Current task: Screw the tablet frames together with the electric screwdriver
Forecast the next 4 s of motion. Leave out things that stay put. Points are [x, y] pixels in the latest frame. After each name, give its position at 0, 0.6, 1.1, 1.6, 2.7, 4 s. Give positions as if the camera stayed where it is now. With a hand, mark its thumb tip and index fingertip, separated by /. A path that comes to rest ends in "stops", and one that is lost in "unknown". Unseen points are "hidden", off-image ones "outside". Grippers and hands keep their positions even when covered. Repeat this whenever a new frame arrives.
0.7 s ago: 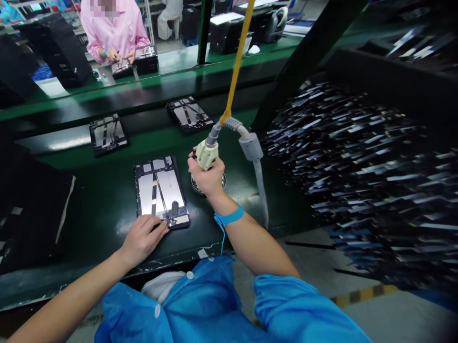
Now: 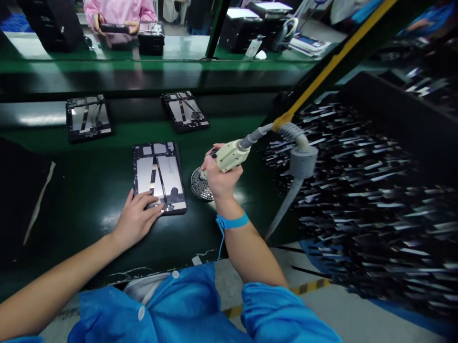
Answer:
pale green electric screwdriver: [230, 155] [225, 153] [217, 165] [191, 179] [226, 150] [183, 184]
black tablet frame with silver interior: [158, 177] [164, 174] [169, 172] [169, 171] [166, 173] [170, 168]
left hand: [157, 213]/[164, 210] [158, 204]/[165, 201] [162, 202]/[168, 199] stops
right hand: [206, 156]/[213, 147] [202, 155]/[208, 146] [189, 166]/[195, 155] [164, 183]/[170, 170] [203, 151]/[210, 144] [155, 189]/[159, 175]

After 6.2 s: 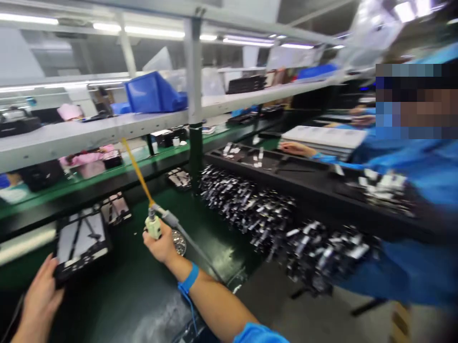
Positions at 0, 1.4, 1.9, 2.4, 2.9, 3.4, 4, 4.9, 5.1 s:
pale green electric screwdriver: [153, 226] [161, 221] [159, 221] [158, 220] [159, 223] [165, 219] [162, 216] [157, 221] [142, 241]
black tablet frame with silver interior: [81, 240] [125, 287] [113, 292] [115, 283] [121, 279] [119, 259] [115, 252] [112, 252] [109, 252]
left hand: [64, 257]/[61, 249] [156, 300]/[152, 295] [139, 308]/[134, 313] [133, 336]/[138, 327] [137, 330]/[142, 320] [131, 302]/[135, 296] [129, 292]/[135, 286] [130, 287]/[135, 281] [130, 287]/[136, 280]
right hand: [145, 235]/[147, 232] [145, 229]/[150, 221] [143, 228]/[149, 222] [145, 231]/[149, 223] [146, 232]/[148, 224] [152, 226]/[155, 218] [151, 223]/[153, 217] [144, 229]/[146, 222] [126, 252]/[129, 241]

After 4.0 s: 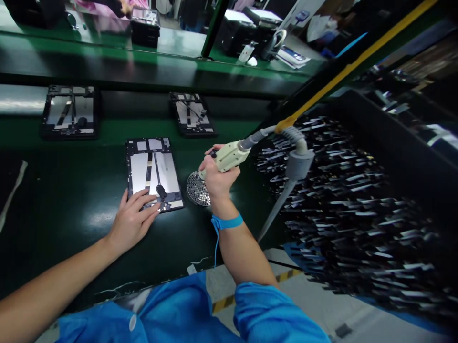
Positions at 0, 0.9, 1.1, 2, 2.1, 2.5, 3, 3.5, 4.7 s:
pale green electric screwdriver: [230, 155] [237, 163] [206, 183] [212, 185] [235, 169] [229, 159] [237, 163] [187, 186] [186, 188]
black tablet frame with silver interior: [154, 174] [150, 172] [147, 172] [150, 172] [152, 172] [152, 172] [149, 173] [142, 171] [141, 173]
right hand: [206, 156]/[212, 149] [204, 163]/[211, 155] [175, 185]/[181, 172] [179, 183]/[183, 172] [203, 166]/[208, 160] [205, 159]/[212, 153] [207, 160]/[213, 153] [157, 190]/[161, 177] [156, 191]/[162, 179]

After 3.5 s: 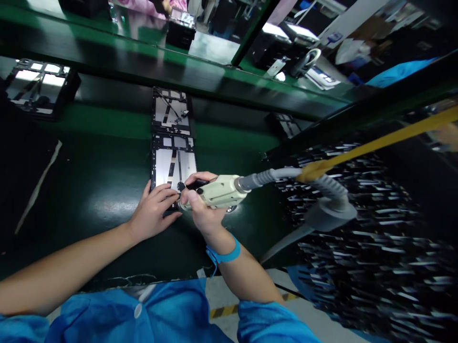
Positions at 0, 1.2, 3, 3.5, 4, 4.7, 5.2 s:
pale green electric screwdriver: [220, 191] [219, 193] [238, 191] [220, 182] [251, 175] stops
black tablet frame with silver interior: [174, 169] [157, 172] [265, 129] stops
black tablet frame with silver interior: [171, 110] [171, 110] [161, 89] hidden hidden [203, 223] [199, 220]
left hand: [177, 211]/[181, 199] [177, 210]/[181, 200] [181, 121]/[177, 111] unknown
right hand: [188, 190]/[193, 178] [187, 190]/[195, 180] [215, 191]/[219, 185] [201, 186]/[217, 193] [232, 175]/[233, 172] [228, 172]/[231, 165] [227, 172]/[229, 165]

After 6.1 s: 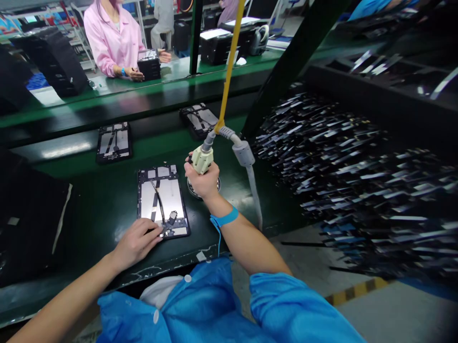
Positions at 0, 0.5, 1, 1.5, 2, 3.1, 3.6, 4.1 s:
pale green electric screwdriver: [203, 158] [206, 157] [211, 157] [209, 158] [209, 160] [211, 160] [191, 176] [185, 185]
black tablet frame with silver interior: [162, 201] [163, 199] [161, 185] [160, 183] [160, 185] [160, 182] stops
left hand: [157, 238]/[166, 231] [158, 234]/[167, 230] [164, 213]/[169, 210] [165, 213]/[169, 209] [166, 218]/[170, 211] [164, 211]/[169, 208] stops
right hand: [186, 163]/[188, 158] [187, 163]/[190, 157] [192, 161]/[195, 155] [190, 161]/[193, 157] [190, 163]/[195, 158] [188, 163]/[193, 158] [169, 184]/[171, 176] [161, 194]/[163, 184]

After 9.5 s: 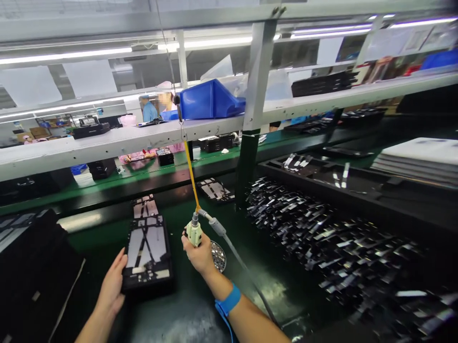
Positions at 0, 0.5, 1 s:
black tablet frame with silver interior: [147, 250] [166, 270] [167, 269]
left hand: [128, 258]/[126, 248] [154, 307]/[153, 291] [164, 320]/[167, 311]

